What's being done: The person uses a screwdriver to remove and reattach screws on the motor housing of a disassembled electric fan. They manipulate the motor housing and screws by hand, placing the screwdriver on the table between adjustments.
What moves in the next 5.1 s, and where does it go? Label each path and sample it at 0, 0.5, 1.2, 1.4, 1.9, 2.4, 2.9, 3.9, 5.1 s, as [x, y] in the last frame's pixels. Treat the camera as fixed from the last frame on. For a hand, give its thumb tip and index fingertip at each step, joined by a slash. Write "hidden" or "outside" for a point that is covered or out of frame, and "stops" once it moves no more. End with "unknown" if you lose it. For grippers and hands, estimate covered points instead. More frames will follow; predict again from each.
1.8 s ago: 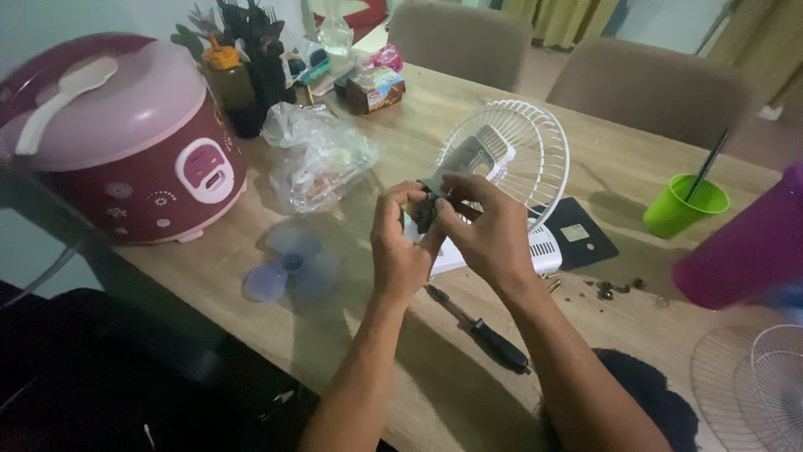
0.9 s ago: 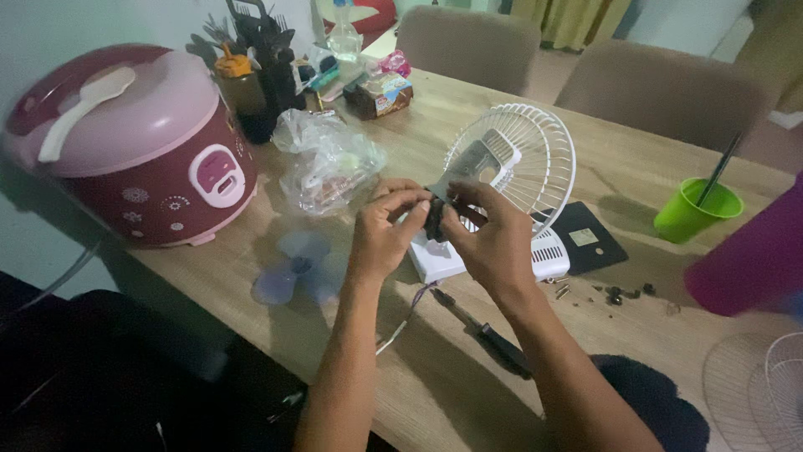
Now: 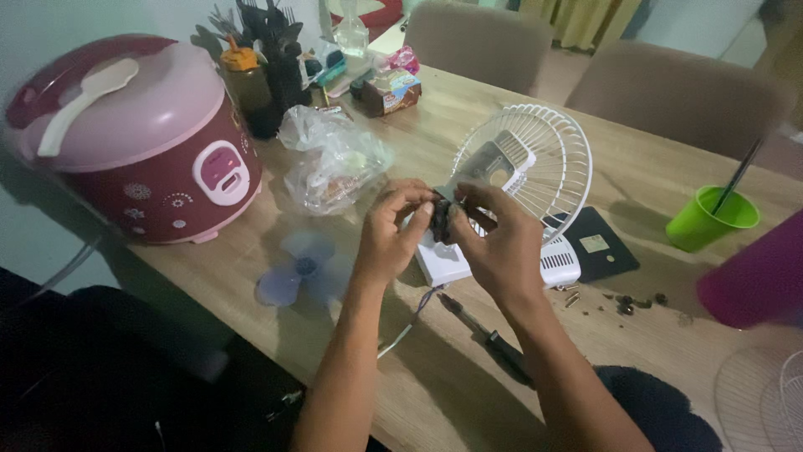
gray fan motor with black bracket: [440, 216] [441, 207] [445, 213] [444, 214] [444, 214] [459, 218] [471, 219] stops
white fan body with rear grille: [512, 182] [512, 182] [512, 182] [512, 182] [494, 181] [457, 173] [456, 170] [447, 169] [447, 169]
long metal screw: hidden hidden hidden hidden hidden [493, 204] [497, 232] stops
left hand: [428, 207]/[431, 198] [441, 220]/[433, 208] [443, 217]/[436, 205] [438, 213]/[442, 186] [435, 215]/[433, 182] [459, 217]/[451, 192] [473, 223]/[460, 201] [476, 233]/[462, 201] [479, 233]/[462, 200]
right hand: [454, 212]/[462, 187] [450, 216]/[460, 188] [458, 216]/[470, 185] [454, 220]/[467, 186] [458, 217]/[466, 187] [492, 213]/[501, 188] [504, 243]/[512, 231] [491, 241]/[500, 236] [497, 244]/[509, 241]

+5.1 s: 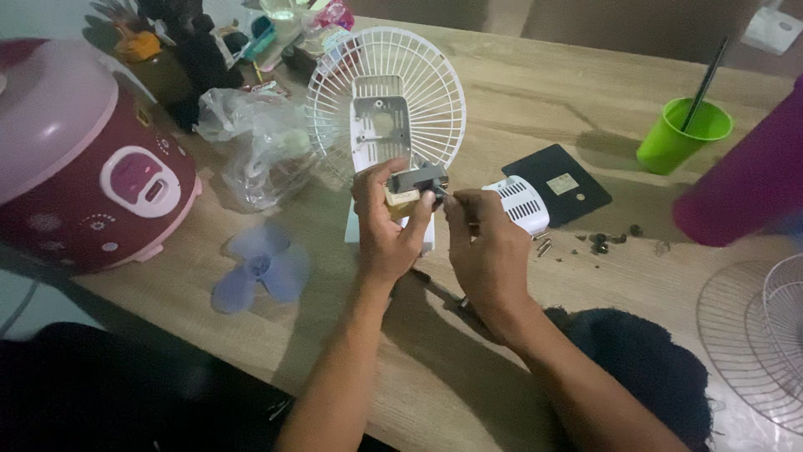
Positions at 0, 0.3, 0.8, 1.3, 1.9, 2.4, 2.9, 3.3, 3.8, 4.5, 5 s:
left hand: [430, 195]/[404, 162] [429, 197]/[409, 167] [430, 196]/[409, 169] [437, 195]/[410, 170] [432, 193]/[416, 168] [434, 195]/[416, 168] [435, 193]/[418, 169] [436, 198]/[420, 174] stops
right hand: [449, 204]/[463, 198] [443, 204]/[450, 211] [442, 208]/[454, 213] [452, 196]/[460, 203] [440, 202]/[450, 203] [433, 199]/[449, 201] [446, 199]/[455, 203] [445, 204]/[450, 202] [444, 215]/[442, 219] [462, 194]/[446, 194] [451, 203]/[446, 202]

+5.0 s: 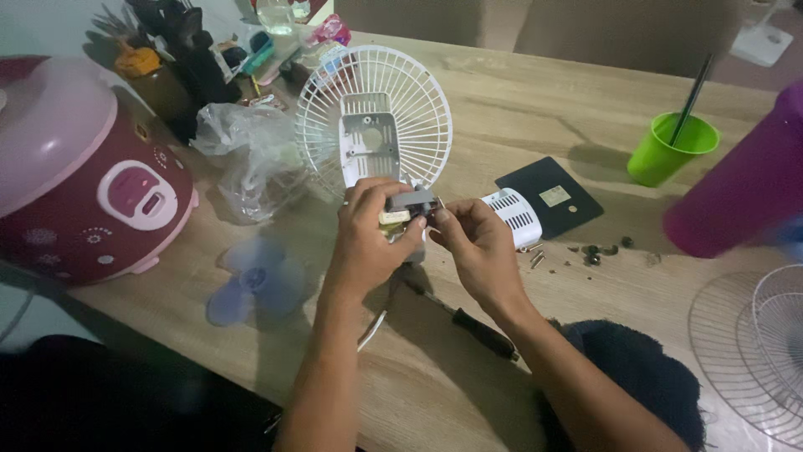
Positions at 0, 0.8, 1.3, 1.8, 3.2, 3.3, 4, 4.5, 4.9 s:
left hand: [420, 223]/[404, 191] [422, 221]/[409, 191] [426, 215]/[406, 192] [424, 216]/[406, 190] [423, 219]/[405, 193] [422, 216]/[401, 191] [412, 206]/[401, 181] stops
right hand: [441, 217]/[437, 216] [437, 210]/[439, 220] [447, 209]/[449, 216] [436, 213]/[440, 217] [435, 217]/[439, 224] [434, 217]/[438, 223] [442, 217]/[444, 200] [432, 225]/[436, 216] [432, 219]/[431, 222]

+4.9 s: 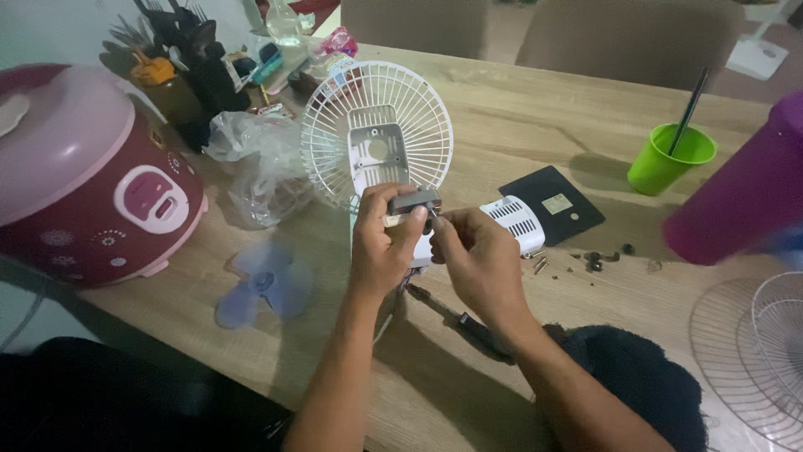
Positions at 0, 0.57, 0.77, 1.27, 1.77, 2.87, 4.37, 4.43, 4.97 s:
right hand: [438, 225]/[437, 228] [438, 227]/[445, 225] [435, 228]/[442, 221] [436, 234]/[438, 213] [439, 219]/[442, 227] [443, 233]/[453, 217] [452, 212]/[443, 242] [451, 210]/[443, 241] [436, 222]/[449, 228]

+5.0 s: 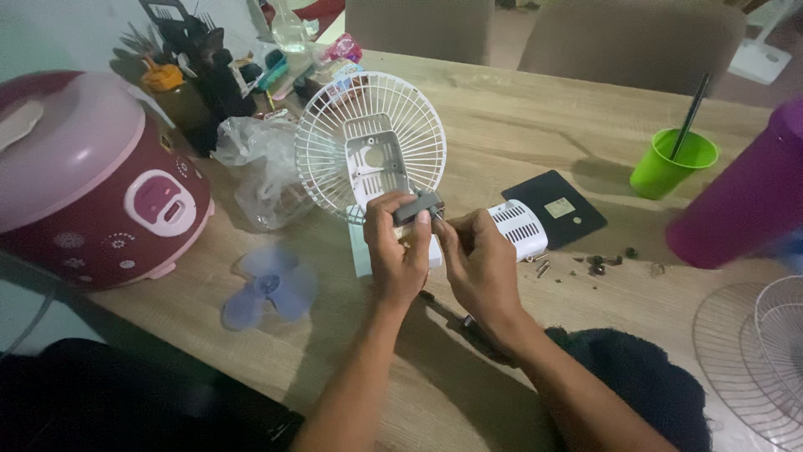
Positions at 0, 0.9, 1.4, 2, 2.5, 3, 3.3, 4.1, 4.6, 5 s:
right hand: [439, 227]/[452, 232] [453, 220]/[447, 228] [443, 230]/[455, 227] [453, 229]/[445, 229] [447, 231]/[451, 235] [447, 239]/[450, 224] [452, 232]/[444, 222] [447, 234]/[452, 229] [456, 239]/[456, 224] [453, 239]/[453, 223]

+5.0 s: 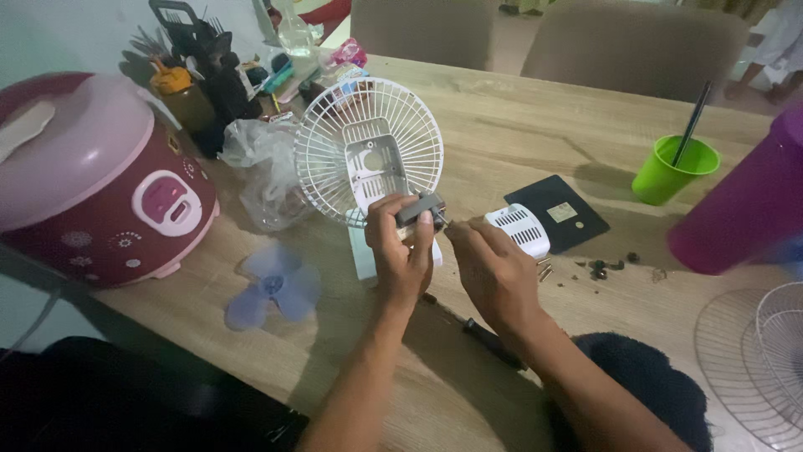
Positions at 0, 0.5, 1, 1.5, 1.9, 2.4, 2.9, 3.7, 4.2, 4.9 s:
right hand: [456, 240]/[456, 224] [453, 242]/[452, 235] [452, 232]/[451, 241] [446, 233]/[461, 234] [444, 231]/[456, 229] [458, 213]/[448, 247] [463, 203]/[447, 237] [450, 233]/[447, 237] [455, 227]/[450, 233] [444, 234]/[457, 228]

